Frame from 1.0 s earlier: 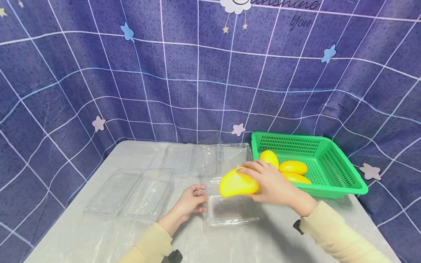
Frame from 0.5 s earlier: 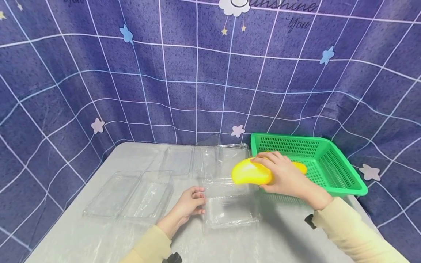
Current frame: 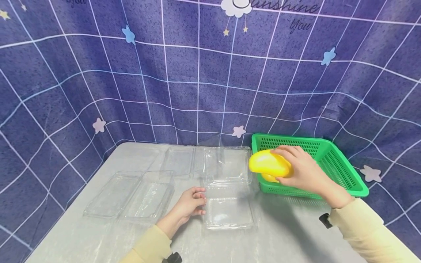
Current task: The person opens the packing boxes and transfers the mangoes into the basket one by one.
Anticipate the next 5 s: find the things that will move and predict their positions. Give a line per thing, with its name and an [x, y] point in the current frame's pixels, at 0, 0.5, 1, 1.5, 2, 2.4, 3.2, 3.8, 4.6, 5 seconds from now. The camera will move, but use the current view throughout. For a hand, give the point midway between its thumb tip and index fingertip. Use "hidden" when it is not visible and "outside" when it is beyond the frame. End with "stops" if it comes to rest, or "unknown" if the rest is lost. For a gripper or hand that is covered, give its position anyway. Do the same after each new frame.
yellow mango: [270, 164] [286, 159] [297, 156] [305, 154] [311, 156] [315, 160] [318, 167] [318, 169] stops
right hand: [269, 165] [285, 161] [296, 158] [304, 156] [311, 158] [314, 162] [317, 169] [316, 171] stops

